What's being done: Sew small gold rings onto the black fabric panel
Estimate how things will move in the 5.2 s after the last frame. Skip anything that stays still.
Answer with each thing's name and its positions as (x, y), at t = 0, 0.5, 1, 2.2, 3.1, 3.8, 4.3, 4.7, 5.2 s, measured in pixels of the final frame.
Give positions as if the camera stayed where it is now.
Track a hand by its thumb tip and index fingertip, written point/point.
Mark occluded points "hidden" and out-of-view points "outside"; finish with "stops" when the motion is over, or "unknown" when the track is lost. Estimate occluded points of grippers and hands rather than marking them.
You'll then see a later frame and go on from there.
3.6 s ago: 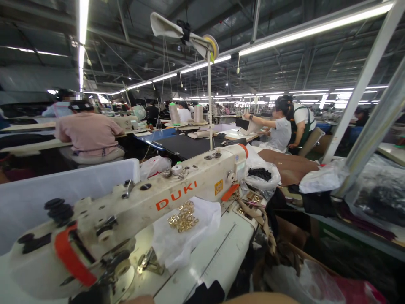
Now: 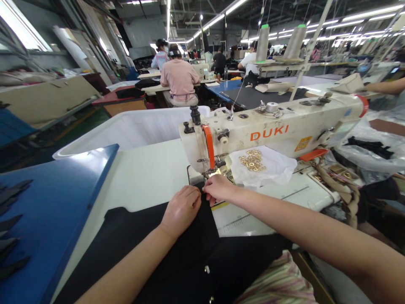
black fabric panel: (161, 249) (161, 247) (161, 245) (163, 235) (163, 232) (164, 238) (163, 241) (162, 242) (168, 233)
left hand: (200, 195)/(203, 198) (200, 195)/(203, 197) (201, 195)/(204, 197) (199, 197)/(203, 197) (199, 197)/(203, 195) (201, 194)/(205, 192) (200, 198)/(204, 193) (200, 199)/(205, 193) (204, 196)/(208, 191)
right hand: (203, 189)/(204, 198) (209, 200)/(208, 200) (216, 218)/(208, 215) (212, 221)/(205, 216) (211, 220)/(205, 216) (211, 219)/(206, 200) (211, 220)/(205, 200) (211, 220)/(205, 200) (215, 210)/(212, 210)

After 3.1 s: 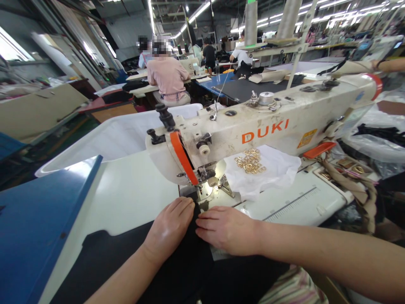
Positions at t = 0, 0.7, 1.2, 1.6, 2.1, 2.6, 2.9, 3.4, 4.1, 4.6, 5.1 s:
black fabric panel: (146, 266) (147, 275) (146, 278) (145, 279) (152, 267) (158, 250) (157, 249) (157, 249) (156, 256) stops
left hand: (190, 213)/(196, 209) (192, 211)/(197, 206) (190, 216)/(196, 207) (190, 216)/(197, 207) (196, 212)/(200, 204) (198, 204)/(202, 197) (199, 202)/(203, 195) stops
right hand: (205, 241)/(199, 236) (206, 240)/(199, 216) (205, 240)/(197, 216) (206, 241)/(198, 215) (209, 228)/(206, 227) (210, 218)/(210, 218) (210, 216)/(210, 216) (210, 214)/(209, 216) (205, 185)/(203, 186) (205, 186)/(203, 187) (209, 185)/(207, 186)

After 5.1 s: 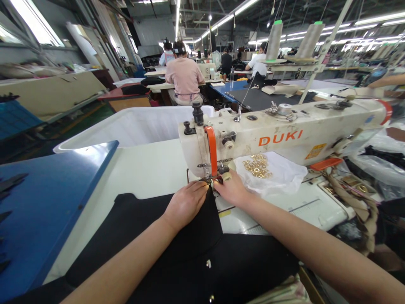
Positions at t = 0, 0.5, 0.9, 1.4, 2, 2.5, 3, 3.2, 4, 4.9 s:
black fabric panel: (163, 238) (164, 238) (163, 238) (163, 237) (165, 234) (164, 234) (167, 230) (168, 229) (167, 231) (166, 237)
right hand: (217, 181)/(215, 183) (212, 181)/(211, 183) (214, 181)/(212, 183) (221, 175)/(222, 177) (221, 209)/(216, 208) (214, 217)/(212, 216) (216, 220)/(213, 218) (215, 220)/(213, 219) (215, 220)/(213, 218) (214, 214)/(213, 211)

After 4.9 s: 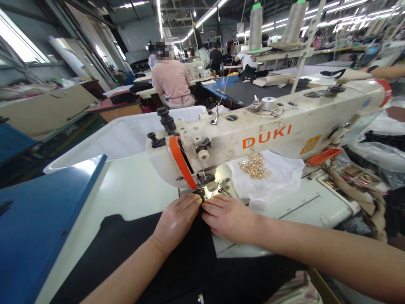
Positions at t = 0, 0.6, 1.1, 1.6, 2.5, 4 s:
black fabric panel: (154, 260) (153, 264) (152, 258) (154, 254) (152, 256) (153, 250)
left hand: (199, 207)/(203, 203) (199, 209)/(203, 202) (198, 205)/(202, 199) (198, 203)/(202, 198) (197, 205)/(201, 199) (197, 202)/(200, 195)
right hand: (207, 226)/(207, 221) (207, 217)/(206, 214) (206, 213)/(205, 210) (206, 210)/(205, 207) (207, 221)/(201, 215) (206, 217)/(202, 212)

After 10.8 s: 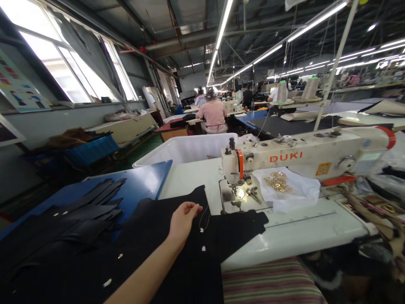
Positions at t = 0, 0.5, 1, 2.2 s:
left hand: (196, 205)/(197, 208) (203, 221)/(202, 222) (201, 215)/(199, 219) (203, 218)/(202, 220)

